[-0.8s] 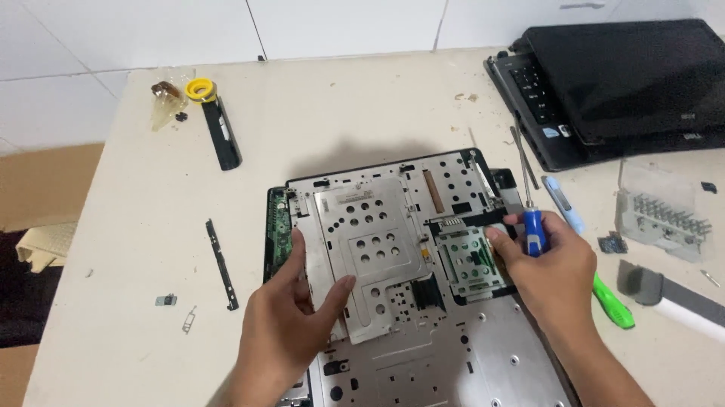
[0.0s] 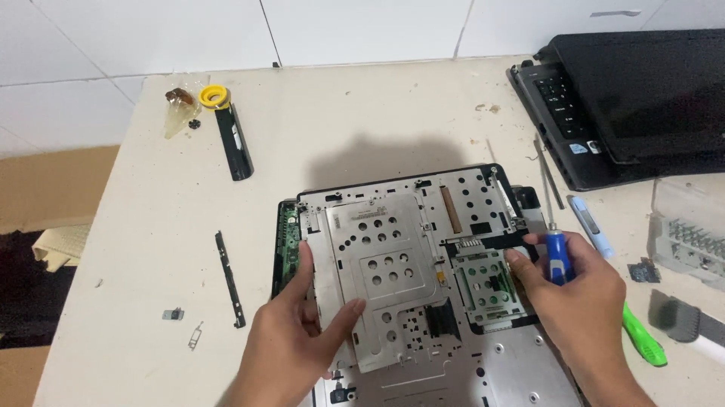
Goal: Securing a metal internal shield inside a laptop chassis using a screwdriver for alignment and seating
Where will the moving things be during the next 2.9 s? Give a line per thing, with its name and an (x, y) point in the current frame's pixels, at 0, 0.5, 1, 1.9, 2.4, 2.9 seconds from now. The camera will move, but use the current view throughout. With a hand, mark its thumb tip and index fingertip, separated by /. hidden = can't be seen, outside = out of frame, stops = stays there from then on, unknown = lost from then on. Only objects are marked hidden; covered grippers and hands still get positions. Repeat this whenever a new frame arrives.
perforated metal laptop shield frame: (432, 308) (433, 308) (429, 321) (432, 356) (430, 363) (427, 327)
blue-handled screwdriver: (554, 231) (553, 231) (526, 229) (543, 236) (568, 241) (586, 232)
right hand: (513, 253)/(525, 244) (512, 254)/(522, 247) (503, 248)/(514, 251) (505, 263)/(526, 268) (521, 276)/(546, 272) (565, 253)/(588, 267)

